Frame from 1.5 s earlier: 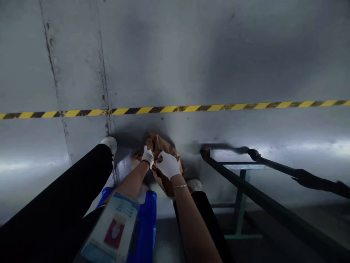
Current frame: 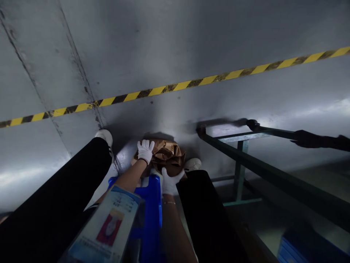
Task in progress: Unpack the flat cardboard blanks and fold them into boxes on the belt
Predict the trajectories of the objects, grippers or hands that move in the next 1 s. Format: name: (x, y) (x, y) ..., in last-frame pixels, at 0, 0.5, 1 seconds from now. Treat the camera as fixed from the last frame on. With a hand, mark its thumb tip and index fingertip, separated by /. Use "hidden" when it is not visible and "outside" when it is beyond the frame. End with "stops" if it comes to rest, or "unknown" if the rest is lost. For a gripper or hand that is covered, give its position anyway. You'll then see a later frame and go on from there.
left hand: (147, 149)/(152, 141) (156, 154)/(154, 142) (154, 149)/(156, 138)
right hand: (165, 167)/(176, 164) (159, 150)/(170, 148) (160, 151)/(171, 148)

